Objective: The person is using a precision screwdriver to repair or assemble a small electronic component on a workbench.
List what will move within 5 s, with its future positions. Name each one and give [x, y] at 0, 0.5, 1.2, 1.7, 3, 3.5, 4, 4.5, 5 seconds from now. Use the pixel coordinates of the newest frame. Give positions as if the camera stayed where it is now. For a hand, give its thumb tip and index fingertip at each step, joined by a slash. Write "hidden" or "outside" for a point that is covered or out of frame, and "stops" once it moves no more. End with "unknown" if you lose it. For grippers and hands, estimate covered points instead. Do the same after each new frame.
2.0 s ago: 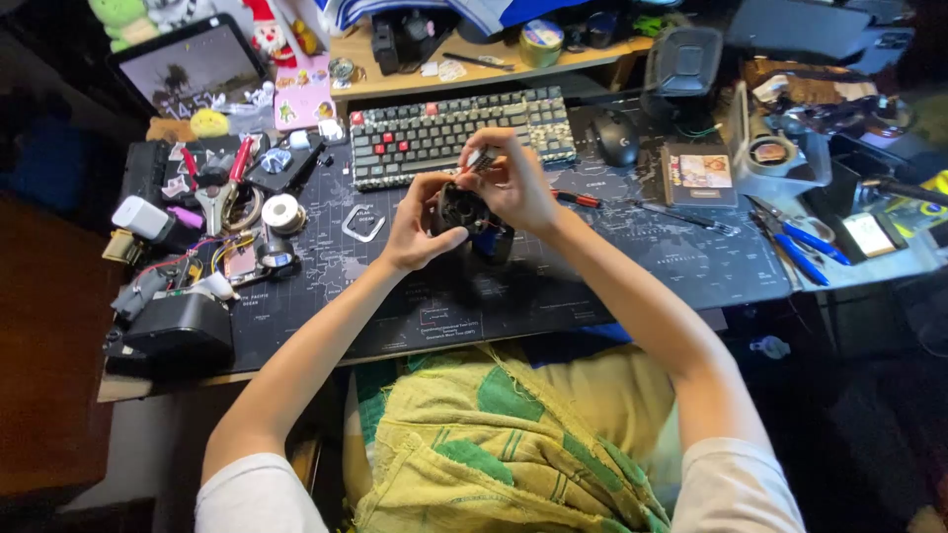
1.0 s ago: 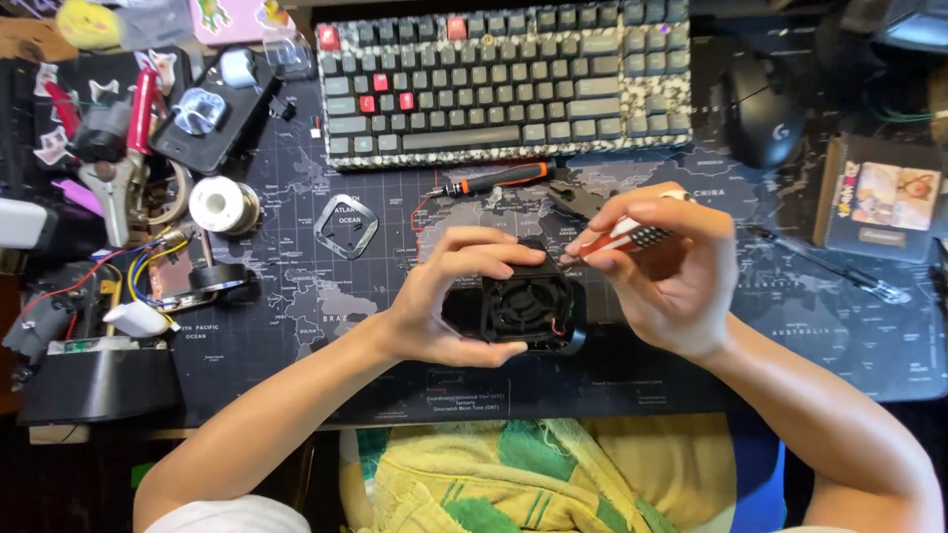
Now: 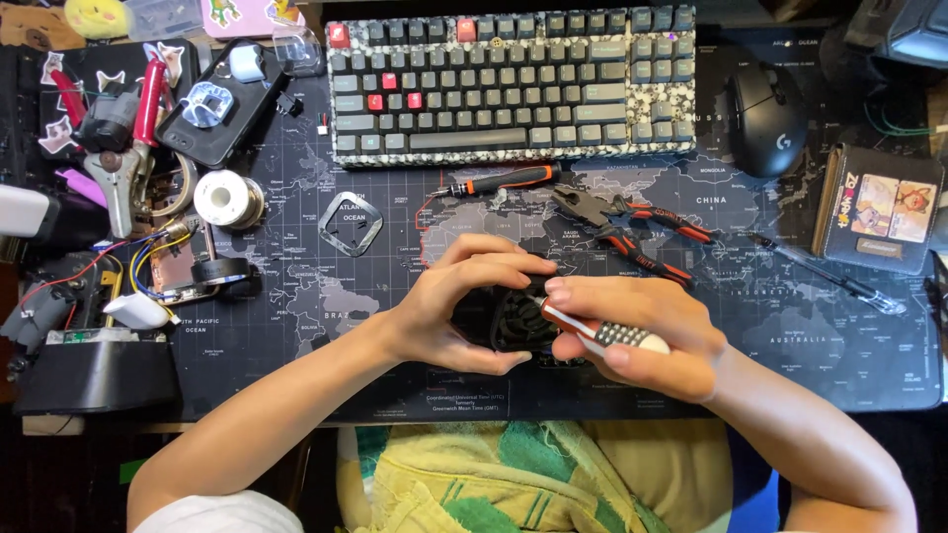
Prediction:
black electronic device with wired circuit board: [511, 317] [501, 318] [491, 297] [471, 260] stops
red and white precision screwdriver: [597, 329] [570, 358] [558, 310] [531, 240] [546, 244] [542, 251] [547, 241] [546, 246] [547, 234]
left hand: [533, 348]/[526, 286] [532, 351]/[528, 288] [522, 328]/[516, 252] [490, 287]/[477, 208] [498, 289]/[483, 210] [500, 290]/[488, 217] [500, 293]/[487, 214] [509, 293]/[477, 207] [510, 298]/[488, 220]
right hand: [561, 346]/[624, 355] [530, 349]/[559, 390] [514, 314]/[561, 300] [522, 234]/[520, 226] [559, 234]/[531, 211] [566, 231]/[527, 213] [563, 241]/[540, 217] [571, 217]/[541, 208] [577, 215]/[553, 191]

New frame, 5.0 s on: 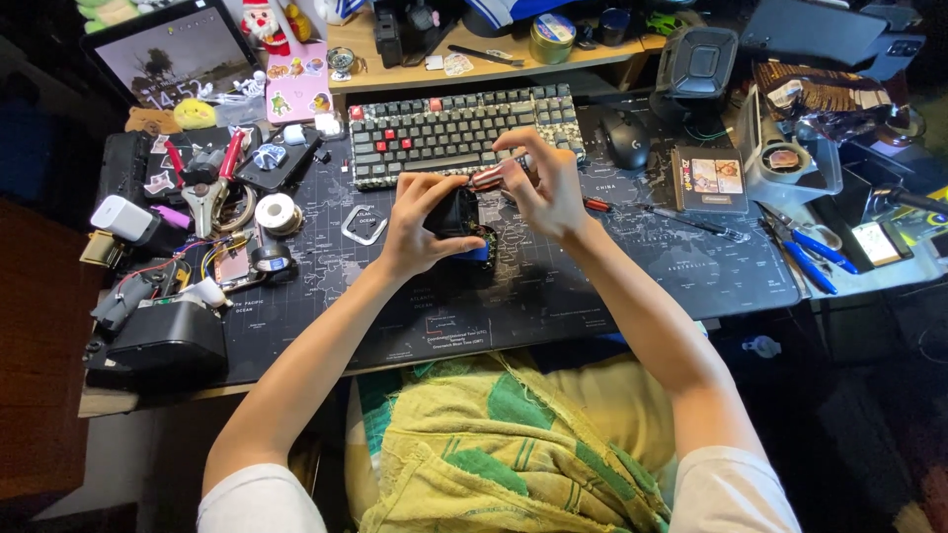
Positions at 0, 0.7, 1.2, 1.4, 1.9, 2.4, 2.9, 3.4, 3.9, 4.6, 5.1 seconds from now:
red and white precision screwdriver: [496, 173] [495, 167] [500, 166] [496, 168] [499, 169] [501, 174] [502, 180] [512, 164] [490, 195] [487, 194] [484, 188]
left hand: [483, 240]/[462, 179] [485, 240]/[456, 178] [488, 242]/[464, 181] [487, 241]/[453, 166] [484, 239]/[454, 179] [485, 235]/[459, 200] [486, 231]/[457, 202] [483, 233]/[442, 174] [481, 235]/[439, 173] [470, 231]/[444, 165] [462, 222]/[451, 175]
right hand: [510, 157]/[495, 147] [511, 147]/[493, 146] [510, 158]/[496, 140] [511, 145]/[495, 148] [515, 157]/[502, 142] [520, 150]/[497, 152] [513, 168]/[499, 159] [524, 157]/[521, 133] [490, 186]/[479, 180] [490, 188]/[474, 182] [475, 196]/[469, 176]

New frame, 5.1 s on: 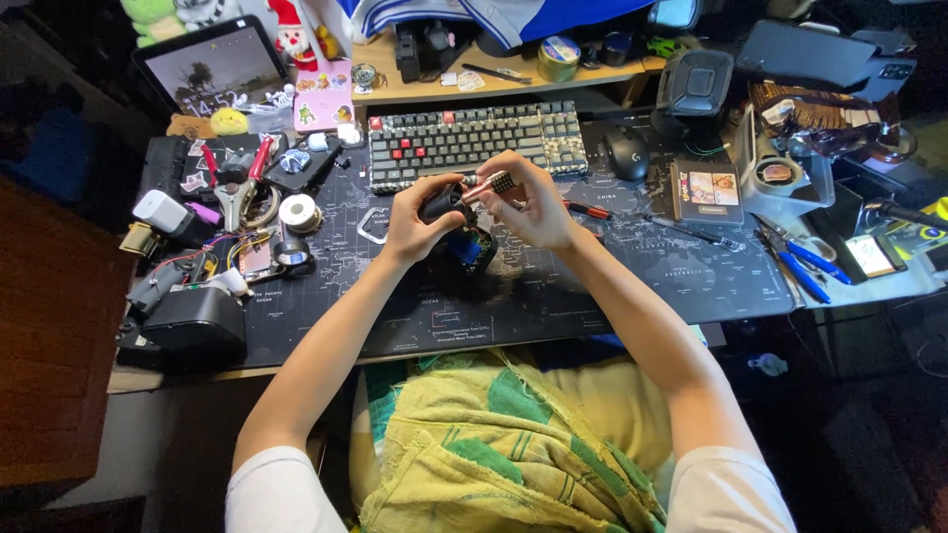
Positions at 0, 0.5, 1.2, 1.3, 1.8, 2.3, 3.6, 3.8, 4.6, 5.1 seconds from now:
red and white precision screwdriver: [487, 185] [488, 195] [491, 198] [489, 196] [489, 195] [491, 199] [484, 196] [492, 190] [508, 199] [509, 200]
left hand: [467, 218]/[459, 176] [464, 213]/[461, 182] [469, 220]/[462, 183] [468, 219]/[461, 184] [468, 217]/[460, 181] [464, 213]/[459, 181] [461, 211]/[461, 182] [454, 203]/[462, 181] [469, 264]/[471, 193] [466, 259]/[466, 193]
right hand: [479, 192]/[473, 173] [488, 182]/[483, 188] [497, 175]/[484, 188] [494, 180]/[481, 178] [487, 188]/[481, 186] [484, 207]/[487, 205] [479, 200]/[466, 199] [488, 194]/[476, 185] [497, 209]/[494, 201] [497, 207]/[492, 202]

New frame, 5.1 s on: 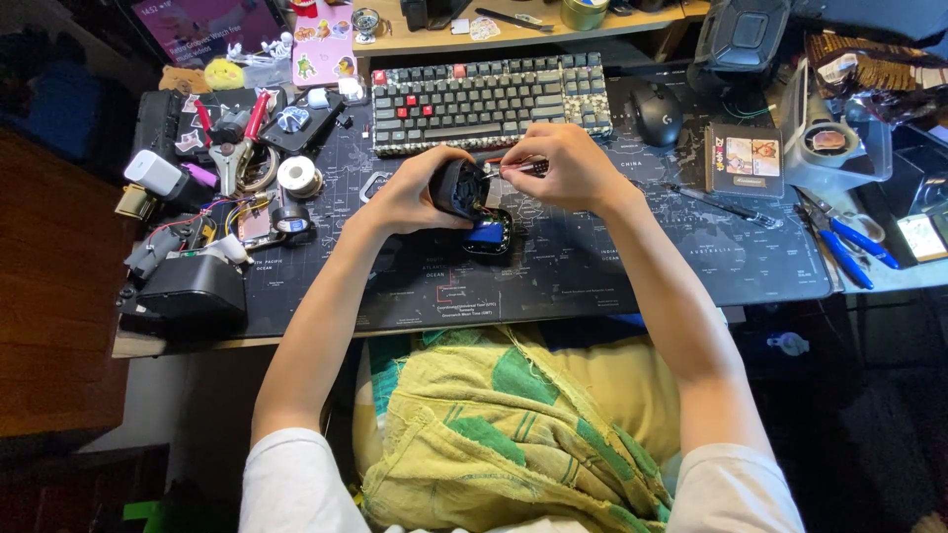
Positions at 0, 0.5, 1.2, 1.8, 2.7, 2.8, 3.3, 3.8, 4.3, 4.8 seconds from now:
left hand: [473, 231]/[475, 159] [472, 228]/[471, 157] [476, 208]/[467, 149] [486, 211]/[481, 160] stops
right hand: [508, 175]/[503, 169] [506, 167]/[501, 160] [497, 159]/[493, 158] [499, 169]/[496, 162] [493, 174]/[489, 178] stops

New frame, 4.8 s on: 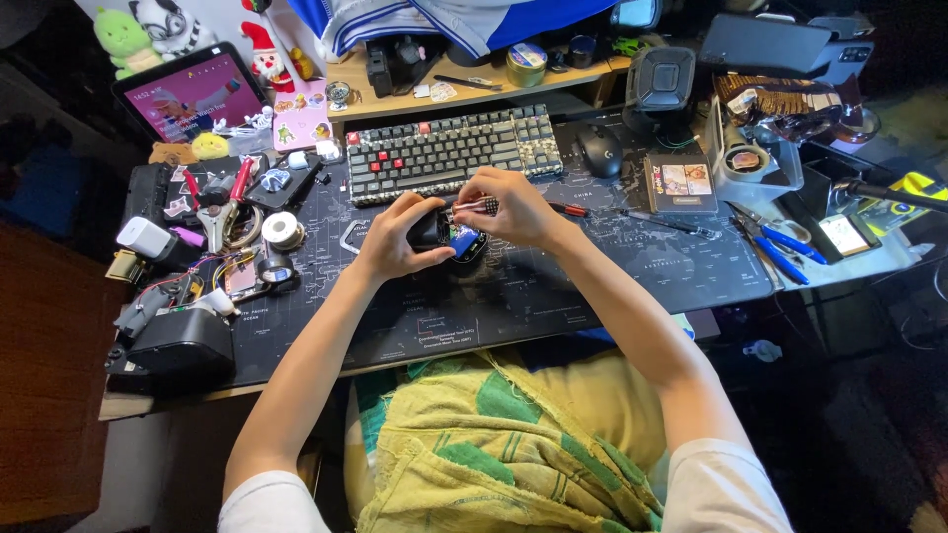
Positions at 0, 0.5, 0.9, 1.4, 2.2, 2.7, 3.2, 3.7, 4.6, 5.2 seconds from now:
red and white precision screwdriver: [476, 206] [476, 209] [479, 207] [477, 204] [477, 207] [477, 204] [475, 207] [476, 211] [482, 197] [488, 188]
right hand: [458, 216]/[459, 205] [457, 214]/[463, 215] [457, 209]/[473, 219] [455, 215]/[461, 211] [459, 209]/[470, 219] [458, 202]/[460, 203] [456, 201]/[472, 222] [459, 205]/[477, 233] [467, 203]/[466, 203] [470, 194]/[469, 185]

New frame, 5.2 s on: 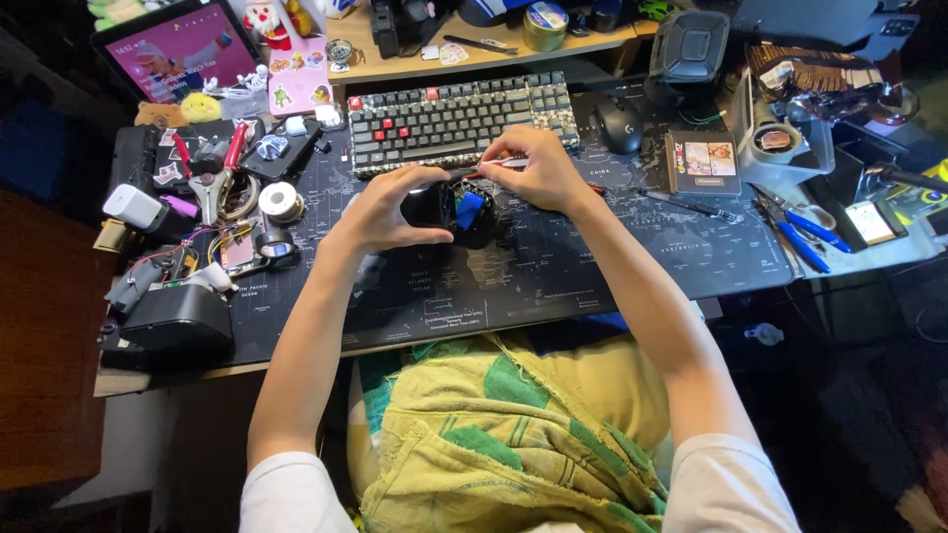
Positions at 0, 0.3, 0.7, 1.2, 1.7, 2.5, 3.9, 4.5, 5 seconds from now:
black electronic device with wired circuit board: [432, 206] [435, 209] [437, 203] [434, 195] [434, 196] [440, 206] [454, 204] [450, 201] [436, 189]
red and white precision screwdriver: [501, 163] [499, 158] [493, 162] [488, 164] [483, 171] [482, 172] [485, 174] [484, 175] [503, 159]
left hand: [453, 237]/[451, 178] [449, 249]/[455, 183] [450, 232]/[457, 175] [433, 215]/[447, 165] [447, 221]/[448, 168] [450, 241]/[450, 173] [454, 223]/[461, 165] [464, 238]/[460, 161] [450, 223]/[436, 147]
right hand: [481, 169]/[481, 159] [475, 154]/[473, 149] [470, 156]/[470, 154] [469, 152]/[469, 151] [457, 166]/[459, 163] [462, 167]/[465, 159] [466, 173]/[467, 159] [464, 174]/[465, 162] [475, 173]/[482, 163]

